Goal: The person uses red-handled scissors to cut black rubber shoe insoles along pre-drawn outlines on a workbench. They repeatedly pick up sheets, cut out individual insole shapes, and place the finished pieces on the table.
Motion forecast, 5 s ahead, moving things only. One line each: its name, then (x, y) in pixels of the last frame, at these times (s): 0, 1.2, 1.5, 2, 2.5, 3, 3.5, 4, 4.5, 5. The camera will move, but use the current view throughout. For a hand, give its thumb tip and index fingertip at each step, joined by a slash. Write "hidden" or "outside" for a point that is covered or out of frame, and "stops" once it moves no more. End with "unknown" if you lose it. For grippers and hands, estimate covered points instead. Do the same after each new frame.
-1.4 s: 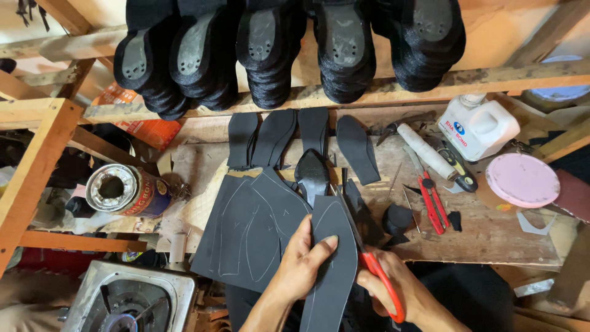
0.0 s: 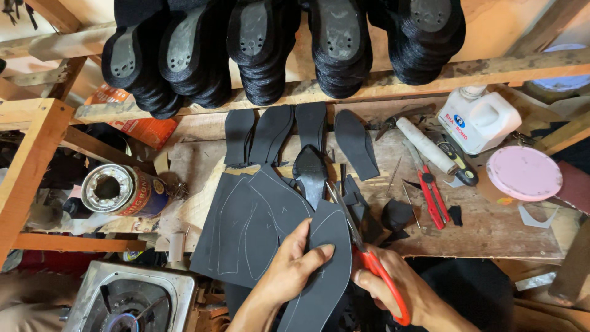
red-handled scissors: (363, 251) (377, 240) (363, 246) (362, 245) (372, 249) (379, 251) (379, 259) (376, 259) (377, 254) (370, 254)
black rubber insole piece: (323, 267) (300, 221) (281, 220) (275, 216) (277, 201) (281, 199) (281, 199) (292, 204) (298, 195) (306, 203)
left hand: (330, 249)/(336, 226) (346, 246)/(344, 215) (327, 214)/(320, 205) (321, 215)/(314, 207) (323, 213)/(321, 208) (325, 219)/(324, 211) (326, 227)/(326, 219) (332, 238)/(333, 228) (321, 217)/(311, 192) (325, 228)/(318, 202)
right hand: (354, 272)/(352, 267) (366, 262)/(370, 264) (350, 265)/(354, 265) (352, 267)/(354, 267) (369, 268)/(374, 269) (375, 273)/(393, 272) (372, 279)/(391, 284) (372, 277)/(383, 281) (377, 278)/(390, 286) (365, 276)/(370, 278)

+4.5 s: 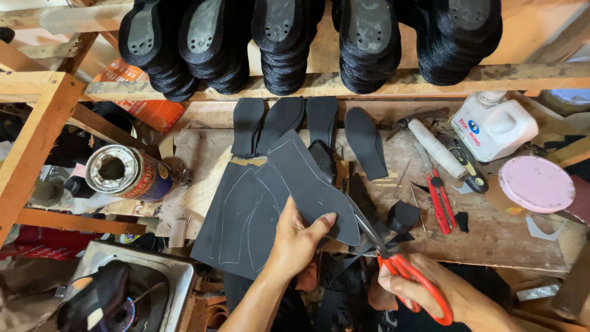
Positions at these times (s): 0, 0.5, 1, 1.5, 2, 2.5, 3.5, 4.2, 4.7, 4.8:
red-handled scissors: (385, 256) (378, 256) (377, 254) (385, 261) (384, 264) (387, 266) (398, 286) (369, 233) (347, 194) (345, 195)
black rubber insole piece: (311, 191) (318, 200) (320, 205) (325, 210) (332, 227) (335, 231) (341, 233) (347, 244) (349, 252) (347, 252)
left hand: (332, 215)/(323, 189) (337, 227)/(330, 199) (335, 231)/(329, 200) (333, 237)/(328, 195) (332, 232)/(329, 193) (326, 220)/(321, 180) (326, 206)/(324, 179) (330, 213)/(328, 184) (335, 222)/(335, 198) (333, 222)/(334, 198)
right hand: (385, 280)/(397, 290) (372, 278)/(376, 280) (369, 275)/(377, 279) (383, 286)/(392, 287) (380, 288)/(384, 285) (383, 288)/(386, 281) (371, 279)/(375, 279) (358, 286)/(363, 276) (347, 257)/(341, 243) (345, 256)/(339, 243)

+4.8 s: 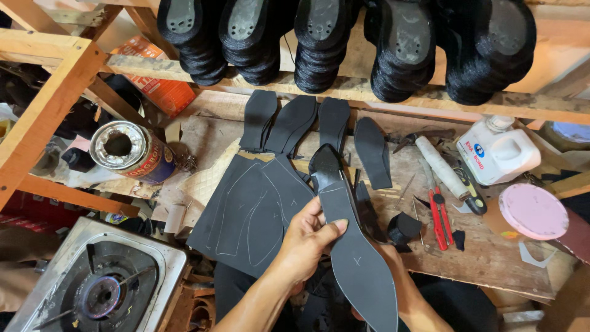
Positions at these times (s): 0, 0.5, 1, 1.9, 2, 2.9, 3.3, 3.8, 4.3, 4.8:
red-handled scissors: (356, 198) (365, 248) (367, 261) (367, 253) (367, 254) (386, 245) (455, 222) (404, 250) (373, 260) (379, 261)
black rubber insole piece: (355, 254) (333, 256) (296, 251) (299, 247) (299, 247) (300, 250) (342, 218) (312, 186) (303, 183) (307, 183)
left hand: (345, 222)/(346, 200) (334, 221)/(341, 204) (328, 224)/(334, 225) (331, 220)/(337, 223) (331, 220)/(336, 222) (325, 222)/(329, 227) (319, 195)/(316, 182) (343, 212)/(341, 202) (332, 210)/(328, 201) (337, 209)/(334, 203)
right hand: (350, 258)/(344, 244) (355, 258)/(359, 267) (361, 282)/(366, 272) (362, 273)/(370, 271) (362, 272)/(370, 273) (378, 260)/(391, 269) (433, 226)/(432, 235) (395, 273)/(396, 273) (366, 283)/(370, 275) (373, 280)/(377, 279)

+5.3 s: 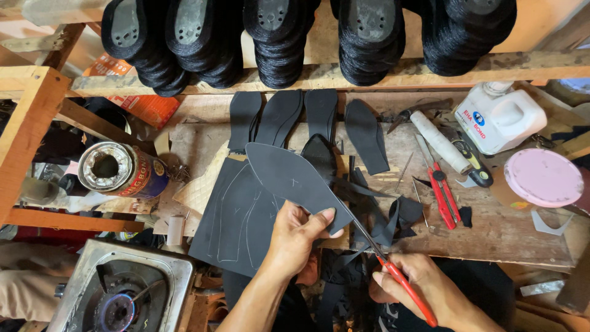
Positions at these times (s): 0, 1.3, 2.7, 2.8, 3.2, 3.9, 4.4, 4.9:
red-handled scissors: (383, 261) (481, 201) (489, 196) (486, 201) (489, 212) (485, 224) (385, 285) (380, 289)
black rubber insole piece: (297, 184) (370, 138) stops
black rubber sheet with insole outline: (272, 183) (272, 183) (272, 183) (272, 183) (317, 238) (309, 293) (291, 287) outside
left hand: (329, 210)/(326, 200) (392, 200)/(395, 188) (339, 189)/(347, 168) (313, 192)/(320, 166) (275, 207)/(296, 181) (256, 255)/(258, 245) (317, 231)/(307, 194) (307, 248)/(299, 206)
right hand: (379, 278)/(395, 284) (457, 206)/(454, 213) (464, 205)/(460, 211) (462, 207)/(459, 214) (460, 221)/(458, 224) (456, 233)/(457, 236) (384, 314)/(383, 299) (380, 320)/(379, 302)

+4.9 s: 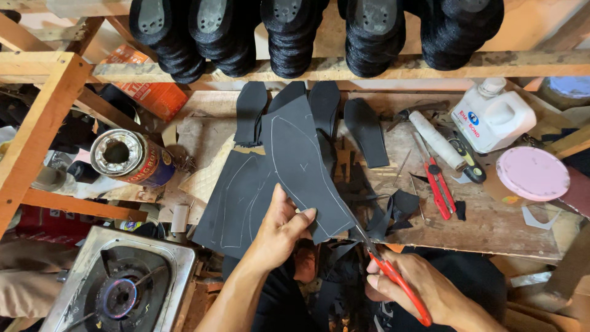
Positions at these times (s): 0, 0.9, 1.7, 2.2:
red-handled scissors: (376, 255) (380, 233) (396, 244) (397, 257)
black rubber sheet with insole outline: (305, 171) (315, 146) (323, 152) (326, 169)
left hand: (311, 210)/(304, 174) (320, 184)/(313, 151) (329, 191)/(323, 156) (329, 206)/(327, 175)
right hand: (376, 281)/(375, 267) (380, 256)/(378, 244) (390, 264)/(400, 268) (391, 280)/(399, 280)

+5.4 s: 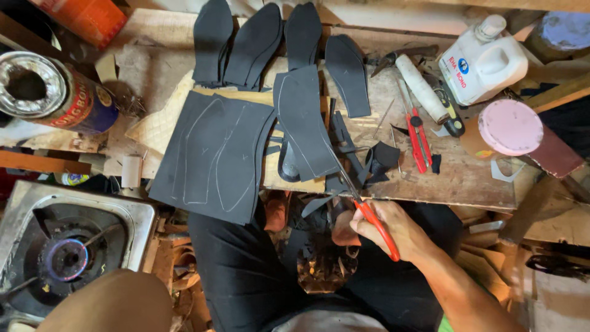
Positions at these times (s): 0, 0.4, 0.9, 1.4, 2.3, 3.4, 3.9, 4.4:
red-handled scissors: (360, 205) (368, 201) (364, 209) (367, 219) (377, 236) (371, 218) (375, 221) (371, 225)
black rubber sheet with insole outline: (303, 124) (313, 123) (306, 123) (313, 119) (319, 136) (324, 138) (326, 144) (319, 149)
right hand: (356, 226)/(360, 223) (365, 224)/(368, 226) (358, 230)/(368, 241) (362, 242)/(366, 246) (370, 259)/(379, 262) (364, 238)/(369, 242) (365, 235)/(366, 237) (353, 231)/(358, 236)

